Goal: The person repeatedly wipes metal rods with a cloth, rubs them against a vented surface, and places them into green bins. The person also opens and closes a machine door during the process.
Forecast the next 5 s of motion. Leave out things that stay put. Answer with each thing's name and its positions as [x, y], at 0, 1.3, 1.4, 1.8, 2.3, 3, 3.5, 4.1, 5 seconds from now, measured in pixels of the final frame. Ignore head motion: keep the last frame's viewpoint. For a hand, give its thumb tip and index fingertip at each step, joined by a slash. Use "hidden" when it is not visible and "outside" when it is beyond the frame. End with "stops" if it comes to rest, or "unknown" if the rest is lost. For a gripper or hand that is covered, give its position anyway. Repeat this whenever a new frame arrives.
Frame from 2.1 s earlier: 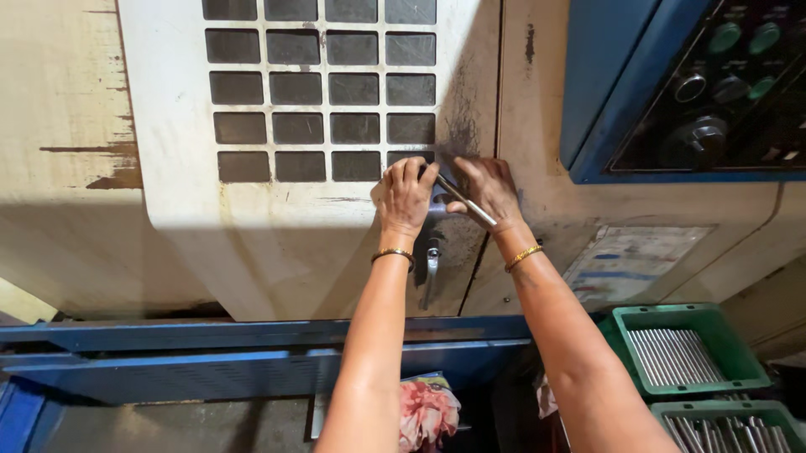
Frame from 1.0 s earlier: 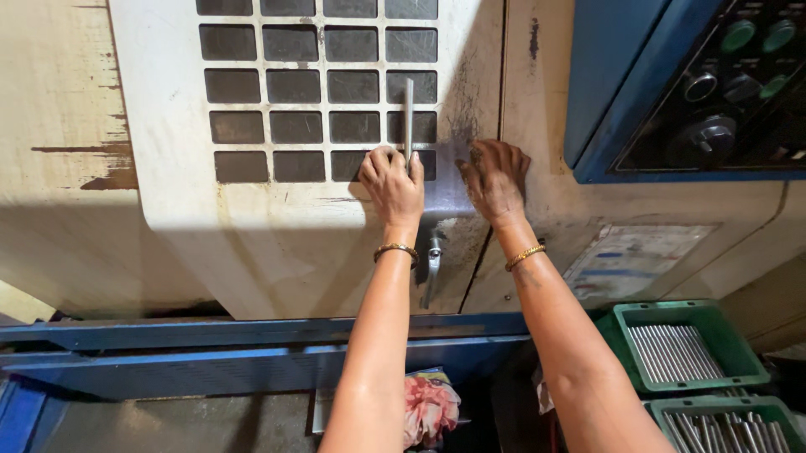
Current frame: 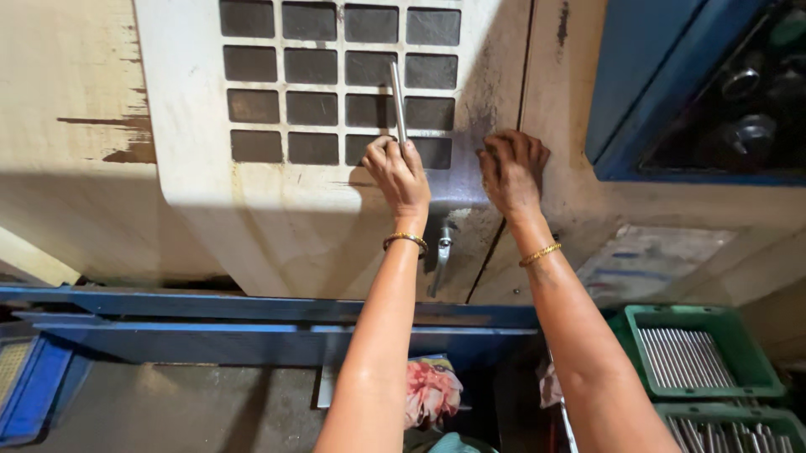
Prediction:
steel rod: [399, 109] [417, 102] [409, 106] [442, 74] [426, 89] [422, 95] [419, 114] [411, 110] [402, 118]
left hand: [411, 142]/[403, 146] [413, 132]/[378, 113] [413, 131]/[375, 110] [402, 120]/[374, 95] [399, 120]/[368, 95] [406, 120]/[372, 85] [398, 128]/[390, 118] [390, 127]/[378, 120] [394, 127]/[363, 97]
right hand: [483, 156]/[488, 142] [442, 114]/[442, 100] [436, 116]/[435, 102] [460, 94]/[468, 83] [442, 104]/[449, 93] [440, 106]/[451, 85] [436, 114]/[460, 69] [432, 113]/[472, 58] [426, 105]/[433, 83]

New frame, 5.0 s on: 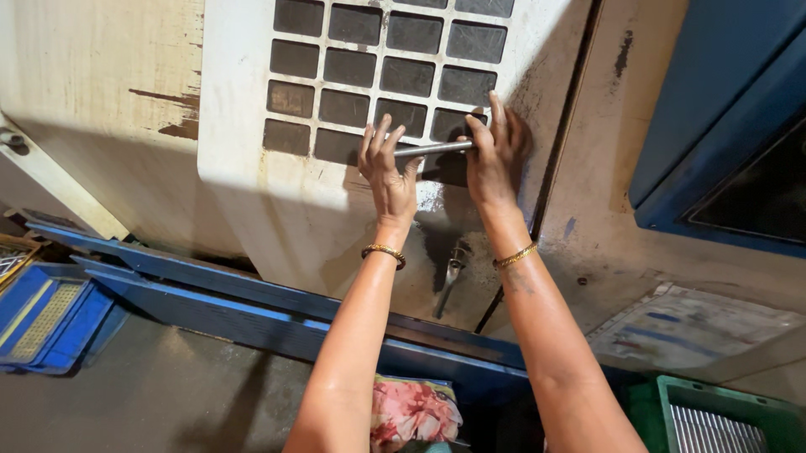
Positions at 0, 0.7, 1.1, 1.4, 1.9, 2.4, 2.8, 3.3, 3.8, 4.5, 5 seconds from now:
steel rod: [433, 148] [419, 174] [434, 160] [443, 146] [431, 147] [450, 145] [458, 159] [488, 151] [462, 157] [456, 174] [457, 170]
left hand: [425, 156]/[397, 125] [411, 162]/[417, 149] [428, 166]/[430, 148] [416, 157]/[405, 141] [395, 149]/[378, 136] [407, 151]/[394, 144] [422, 163]/[416, 151] [422, 162]/[415, 134] [432, 168]/[415, 124] [425, 177]/[412, 133] [431, 177]/[407, 136]
right hand: [461, 138]/[470, 118] [432, 175]/[434, 131] [451, 164]/[454, 156] [474, 141]/[481, 132] [456, 153]/[472, 142] [476, 147]/[490, 129] [457, 169]/[456, 165] [459, 153]/[483, 122] [440, 165]/[448, 133] [436, 186]/[445, 155] [437, 183]/[446, 149]

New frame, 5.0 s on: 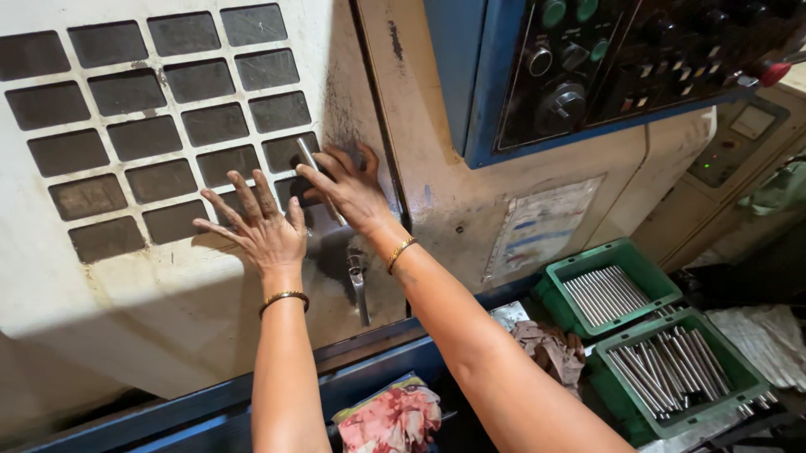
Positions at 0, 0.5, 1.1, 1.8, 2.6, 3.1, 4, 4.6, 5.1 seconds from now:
steel rod: [320, 180] [335, 171] [333, 171] [337, 166] [347, 159] [264, 186] [292, 208] [238, 210] [241, 200]
white sliding machine door with window grid: [133, 209] [133, 209] [133, 209] [133, 209] [210, 186] [111, 208] outside stops
left hand: [299, 197]/[256, 169] [320, 202]/[271, 158] [286, 167]/[271, 167] [304, 168]/[266, 125] [332, 230]/[311, 199] [245, 236]/[224, 214] [194, 186]/[136, 153] [180, 186]/[136, 152] [176, 188]/[133, 153]
right hand: [307, 200]/[299, 166] [319, 179]/[314, 140] [320, 176]/[317, 143] [331, 171]/[323, 135] [328, 157]/[325, 128] [242, 186]/[233, 155] [263, 161]/[247, 166] [238, 155]/[225, 157] [249, 139]/[238, 161]

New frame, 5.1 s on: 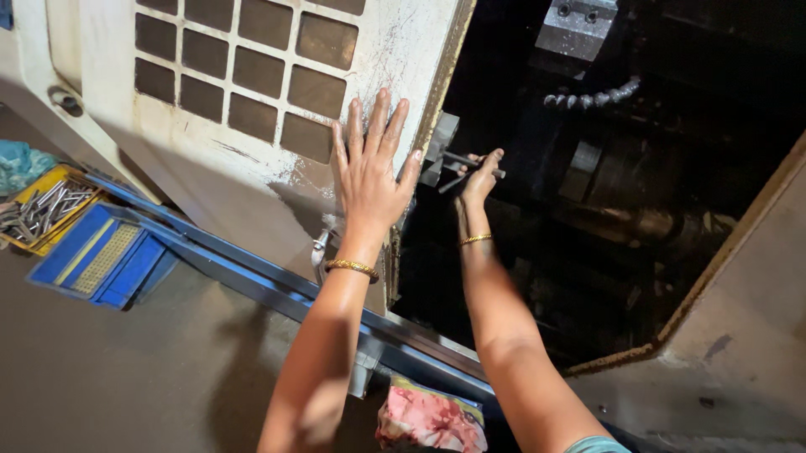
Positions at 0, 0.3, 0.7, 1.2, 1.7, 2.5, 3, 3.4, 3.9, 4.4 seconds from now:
steel rod: [458, 180] [443, 186] [452, 155] [453, 153] [453, 154] [452, 157] [439, 167] stops
steel rod: [471, 164] [465, 159] [446, 168] [447, 166] [445, 166] [443, 168] [476, 230] [514, 302] outside outside
white sliding machine door with window grid: [229, 107] [230, 108] [228, 139] [230, 134] [230, 111] [230, 105] [231, 89] [219, 90] [243, 104] [249, 104]
left hand: [416, 155]/[404, 99] [418, 153]/[405, 98] [418, 147]/[404, 96] [421, 146]/[405, 95] [418, 149]/[405, 96] [416, 153]/[400, 99] [411, 158]/[393, 102] [387, 181]/[380, 135] [313, 283]/[288, 238] [342, 293]/[292, 242]
right hand: [516, 129]/[486, 141] [482, 124]/[449, 144] [434, 133]/[472, 131] [427, 133]/[473, 132] [424, 136]/[475, 132] [419, 138]/[476, 135] [420, 200]/[420, 198] [499, 279]/[507, 261] outside outside

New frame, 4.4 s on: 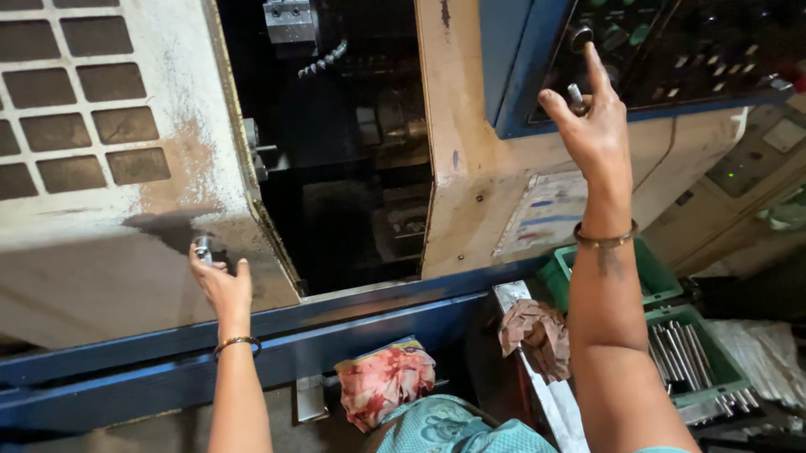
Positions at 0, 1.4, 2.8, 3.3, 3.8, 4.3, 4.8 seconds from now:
steel rod: [576, 96] [441, 213] [360, 339] [362, 331] [449, 351] [498, 346] [540, 342]
white sliding machine door with window grid: [69, 164] [259, 136] [371, 224] stops
brown wiping cloth: [535, 335] [535, 335] [535, 335] [535, 335] [535, 335] [555, 330] [576, 347]
left hand: [244, 253]/[181, 233] [419, 261]/[363, 224] [366, 353]/[350, 333] [361, 340]/[362, 335] [447, 358]/[453, 343] [529, 356]/[532, 347] [564, 316]/[570, 331]
right hand: [543, 100]/[592, 46] [446, 230]/[434, 195] [356, 340]/[350, 327] [368, 349]/[353, 331] [515, 315]/[498, 297] [552, 344]/[571, 351] [552, 321]/[544, 314]

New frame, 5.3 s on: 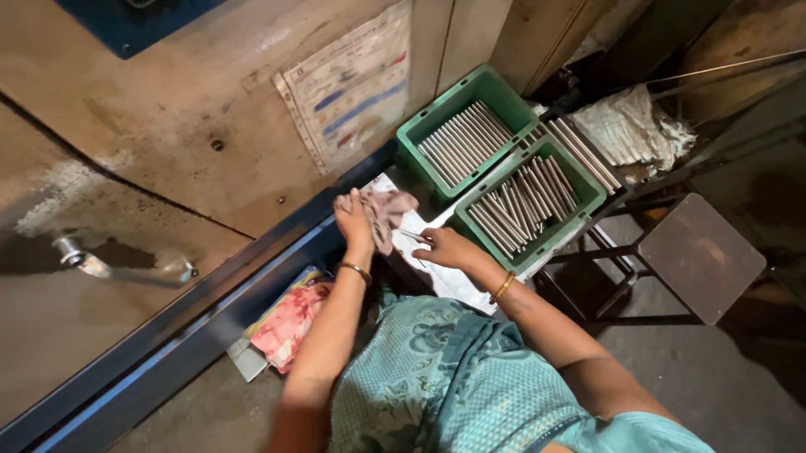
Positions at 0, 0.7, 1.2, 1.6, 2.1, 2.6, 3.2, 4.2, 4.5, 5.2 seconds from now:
steel rod: [413, 237] [424, 259] [391, 238] [386, 223] [376, 243] [395, 249] [387, 238] [463, 165] [474, 97] hidden
brown wiping cloth: [382, 214] [398, 201] [384, 202] stops
left hand: [357, 180]/[357, 192] [414, 204]/[411, 200] [381, 223]/[397, 224] [353, 205]/[371, 211] [355, 207]/[379, 217] [354, 208]/[376, 213] [369, 205]/[386, 221] [429, 197]/[414, 176] [456, 194]/[453, 168] [423, 210]/[428, 189]
right hand: [409, 253]/[417, 238] [419, 262]/[425, 258] [393, 252]/[394, 237] [399, 232]/[393, 236] [389, 250]/[389, 251] [404, 259]/[396, 257] [396, 250]/[394, 238] [456, 159]/[451, 146] [464, 97]/[465, 87] [482, 112]/[481, 115]

